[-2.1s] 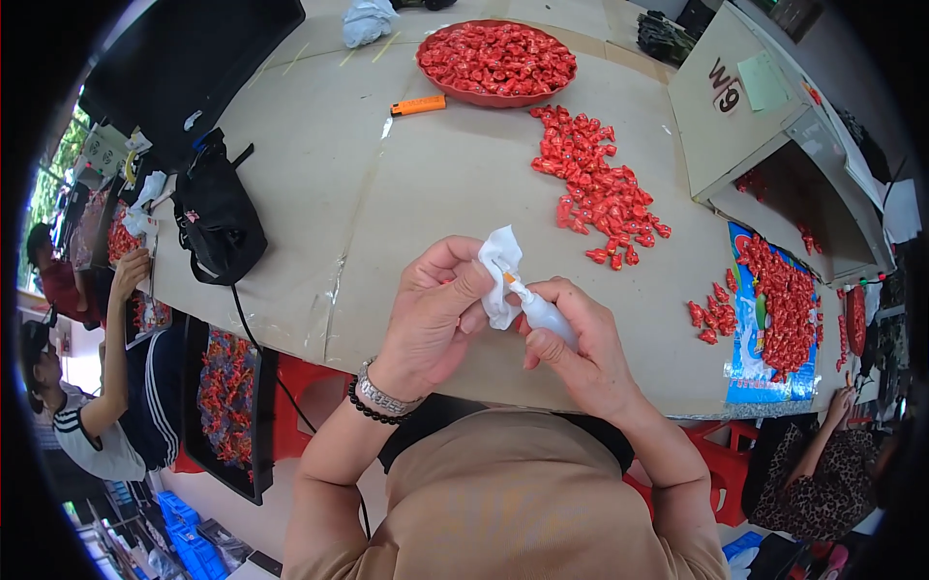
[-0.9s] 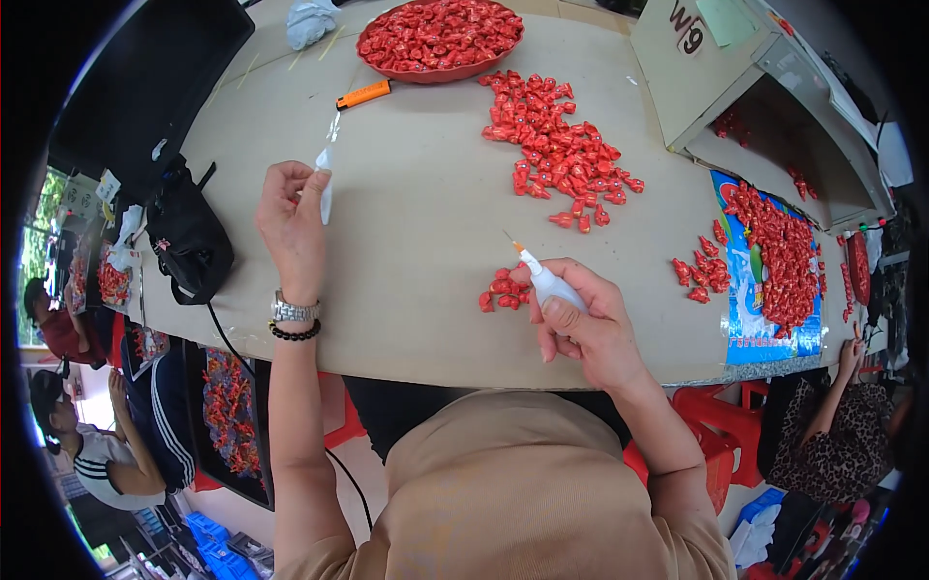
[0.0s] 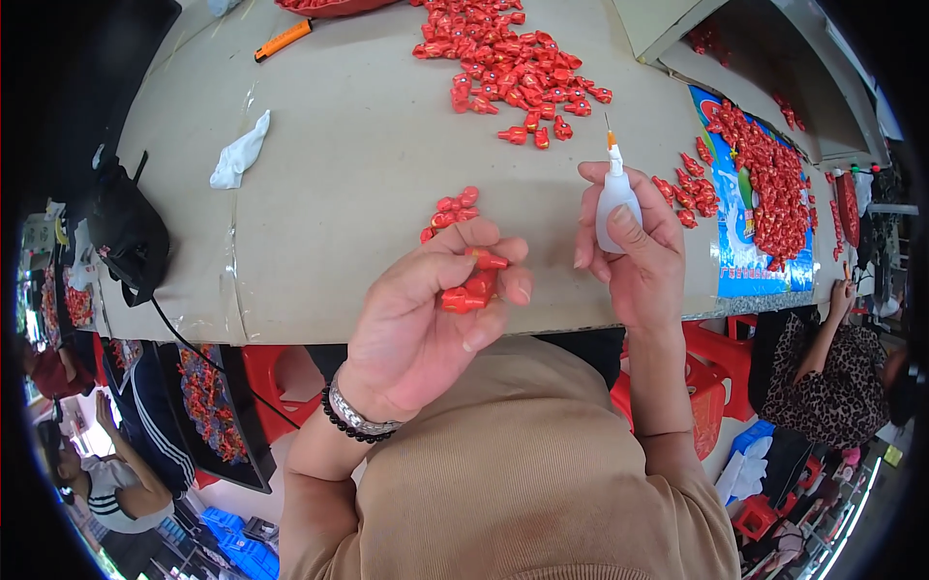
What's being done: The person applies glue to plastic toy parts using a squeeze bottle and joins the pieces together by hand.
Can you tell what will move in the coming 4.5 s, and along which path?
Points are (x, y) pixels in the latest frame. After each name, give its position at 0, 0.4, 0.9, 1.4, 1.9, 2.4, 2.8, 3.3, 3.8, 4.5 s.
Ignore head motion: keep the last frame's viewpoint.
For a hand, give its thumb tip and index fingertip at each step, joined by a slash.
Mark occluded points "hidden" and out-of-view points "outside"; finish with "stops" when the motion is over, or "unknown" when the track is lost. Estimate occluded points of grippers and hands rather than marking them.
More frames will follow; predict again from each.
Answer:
glue squeeze bottle with needle tip: (617, 207) (621, 224) (639, 248) (613, 286) (601, 287) (608, 292) (606, 292) (611, 295) (608, 292) (610, 301)
handful of red plastic toy parts: (466, 294) (472, 311) (472, 319) (484, 327) (483, 328) (478, 325) (476, 325) (471, 328) (472, 332) hidden
left hand: (453, 227)/(491, 224) (466, 253)/(509, 240) (460, 256)/(489, 271) (460, 252)/(503, 271) (457, 253)/(500, 270) (459, 253)/(495, 271) (467, 261)/(492, 267) (473, 266)/(485, 256) (484, 270)/(485, 256) unknown
right hand: (616, 202)/(592, 171) (618, 226)/(600, 176) (620, 269)/(652, 226) (596, 317)/(632, 272) (580, 314)/(608, 276) (583, 316)/(616, 281) (582, 317)/(618, 280) (588, 321)/(629, 286) (584, 316)/(622, 284) (591, 329)/(627, 291)

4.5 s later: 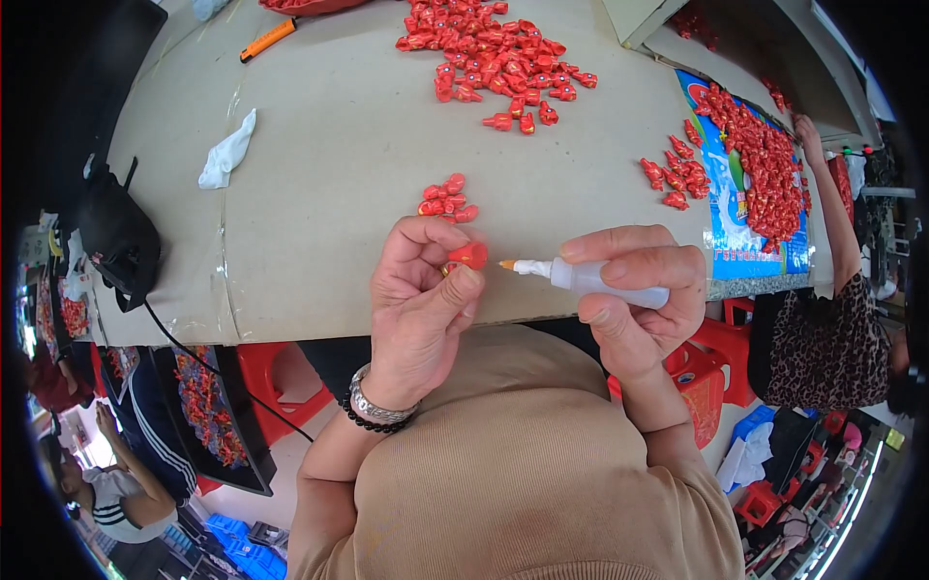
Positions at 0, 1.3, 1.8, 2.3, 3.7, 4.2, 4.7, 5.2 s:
glue squeeze bottle with needle tip: (601, 280) (604, 240) (603, 243) (599, 243) (601, 244) (601, 240) (634, 187) (549, 182)
handful of red plastic toy parts: hidden (459, 312) (463, 311) (464, 315) (459, 314) (461, 315) (456, 319) (465, 349)
red plastic toy body half: hidden (474, 254) (481, 257) (485, 261) (477, 252) (478, 254) (475, 258) (497, 304)
right hand: (583, 310)/(618, 270) (609, 243)/(627, 217) (604, 247)/(625, 219) (603, 251)/(619, 220) (599, 248)/(623, 223) (595, 247)/(618, 217) (633, 201)/(653, 163) (513, 209)/(529, 171)

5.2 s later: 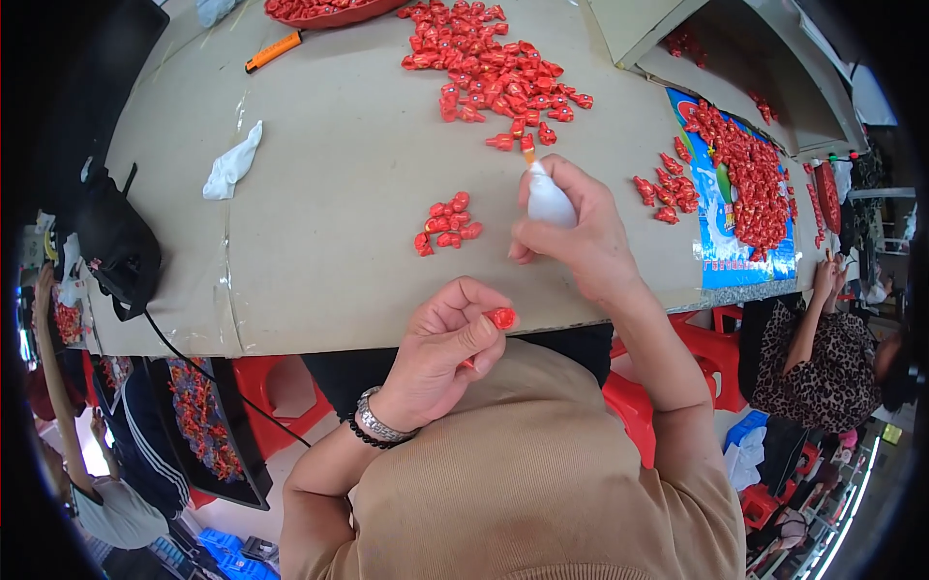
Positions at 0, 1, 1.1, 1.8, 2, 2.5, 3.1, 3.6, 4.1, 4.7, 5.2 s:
glue squeeze bottle with needle tip: (549, 202) (561, 227) (562, 226) (602, 220) (588, 252) (577, 264) (568, 274) (591, 276) (582, 289) stops
handful of red plastic toy parts: (470, 361) (450, 337) (451, 337) (466, 336) (470, 340) (472, 345) hidden hidden (455, 295) stops
red plastic toy body half: (501, 318) (470, 283) (469, 284) (489, 278) (496, 280) (498, 285) (502, 289) (515, 276) (496, 273) (500, 277) (509, 272)
red plastic toy mating half: (470, 231) hidden hidden (540, 247) (516, 274) (511, 280) (511, 287) (527, 276) stops
left hand: (486, 315)/(499, 304) (447, 279)/(471, 282) (447, 279)/(470, 282) (474, 278)/(489, 273) (483, 280)/(491, 273) (486, 285)/(492, 281) (497, 294)/(489, 297) (514, 286)/(506, 281) (510, 286)/(484, 253) (494, 285)/(487, 268) (501, 285)/(489, 264)
right hand: (515, 228)/(530, 191) (542, 226)/(546, 209) (541, 227)/(548, 209) (550, 238)/(553, 232) (526, 264)/(538, 258) (513, 279)/(527, 268) (516, 284)/(530, 273) (526, 282)/(538, 260) (520, 283)/(531, 264) stops

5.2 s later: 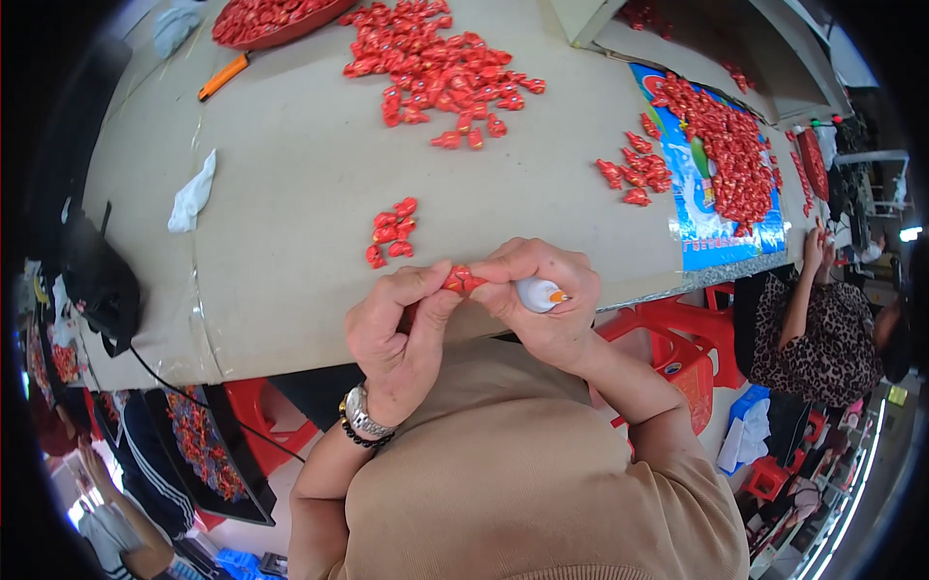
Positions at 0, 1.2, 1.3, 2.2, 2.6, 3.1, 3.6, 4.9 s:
glue squeeze bottle with needle tip: (537, 294) (567, 227) (563, 228) (554, 275) (540, 281) stops
handful of red plastic toy parts: (409, 313) (409, 334) (408, 333) hidden hidden hidden hidden hidden
red plastic toy body half: (454, 280) hidden hidden (585, 191) stops
red plastic toy mating half: (469, 280) hidden hidden (598, 195) stops
left hand: (454, 291)/(440, 271) (396, 286)/(429, 254) (394, 286)/(426, 257) (419, 289)/(428, 263) (425, 294)/(434, 271) (431, 298)/(432, 273) (433, 293)/(419, 272) (437, 296)/(402, 274)
right hand: (478, 288)/(481, 272) (543, 247)/(556, 197) (540, 250)/(554, 200) (551, 298)/(572, 262) (533, 307)/(553, 273) (529, 305)/(549, 271) (540, 305)/(564, 274) (532, 307)/(555, 275)

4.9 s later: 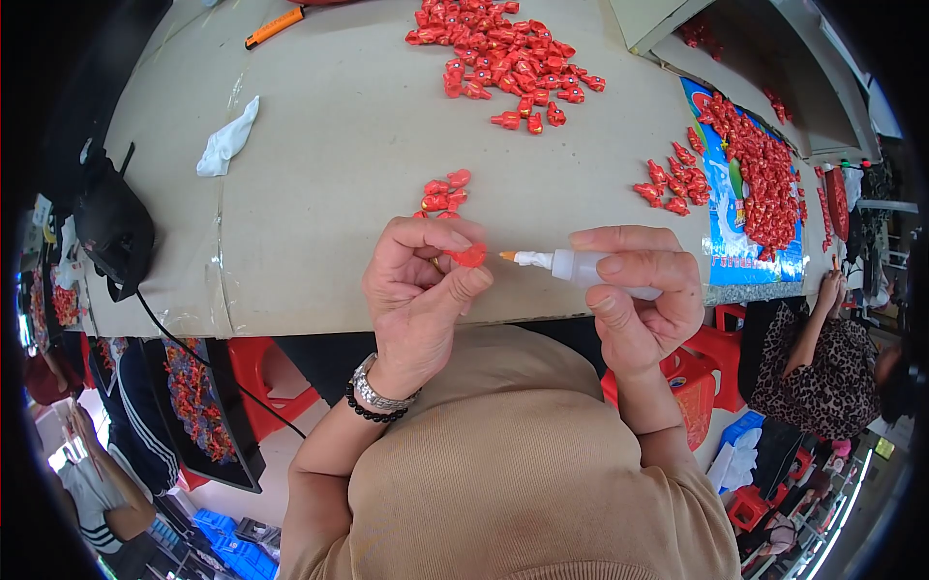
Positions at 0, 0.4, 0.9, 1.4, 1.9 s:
glue squeeze bottle with needle tip: (599, 270) (617, 262) (586, 255) (600, 238) (606, 241)
red plastic toy body half: (467, 255) (470, 253) (456, 249) (459, 237) (473, 232)
left hand: (487, 270)/(453, 243) (488, 270)/(455, 240) (481, 264)/(435, 236) (454, 251)/(453, 228) (446, 231)/(465, 218)
right hand: (587, 292)/(612, 263) (607, 285)/(632, 257) (607, 256)/(608, 236) (622, 238)/(620, 220) (628, 244)/(627, 225)

